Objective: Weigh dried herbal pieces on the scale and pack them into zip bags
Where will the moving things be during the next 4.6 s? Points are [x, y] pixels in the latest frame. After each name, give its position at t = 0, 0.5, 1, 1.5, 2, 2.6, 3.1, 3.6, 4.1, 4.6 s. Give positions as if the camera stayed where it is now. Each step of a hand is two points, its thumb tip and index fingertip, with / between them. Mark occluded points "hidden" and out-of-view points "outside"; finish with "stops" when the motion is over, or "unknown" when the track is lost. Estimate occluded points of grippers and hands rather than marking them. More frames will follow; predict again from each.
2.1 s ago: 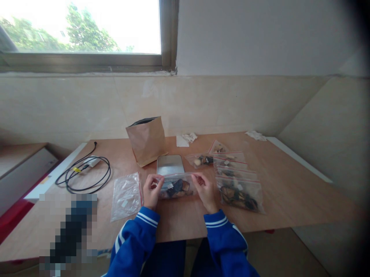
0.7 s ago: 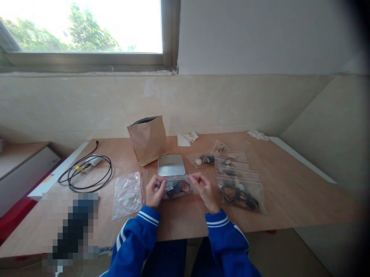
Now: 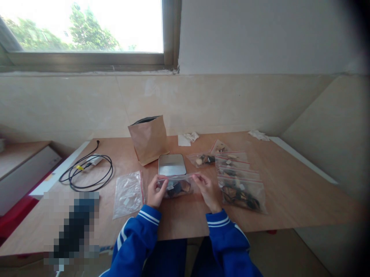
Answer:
left hand: [167, 181]/[167, 180] [169, 180]/[168, 179] [170, 180]/[170, 180] [171, 180]/[170, 180] [174, 183]/[173, 183] [174, 182]/[173, 182] [176, 183]/[176, 182] stops
right hand: [194, 176]/[191, 178] [194, 175]/[191, 177] [191, 177]/[188, 178] [191, 178]/[189, 178] [188, 182]/[187, 182] [188, 181]/[188, 183] [186, 182]/[185, 183] [185, 182]/[184, 183] [184, 183]/[184, 184] [181, 184]/[181, 183]

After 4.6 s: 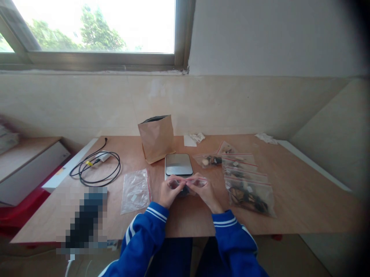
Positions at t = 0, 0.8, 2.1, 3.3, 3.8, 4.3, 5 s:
clear zip bag filled with dried herbs: [185, 187] [183, 187] [207, 160] [204, 160] stops
brown kraft paper pouch with red label: [157, 139] [157, 139] [157, 141] [175, 172] [167, 162] [163, 153] [158, 145]
left hand: [184, 183]/[184, 183] [177, 177]/[178, 183] [154, 156]/[148, 150] [148, 158]/[149, 151] [149, 156]/[147, 149] [147, 157]/[144, 150] [145, 159]/[143, 153]
right hand: [188, 183]/[187, 182] [193, 176]/[188, 183] [199, 164]/[202, 157] unknown

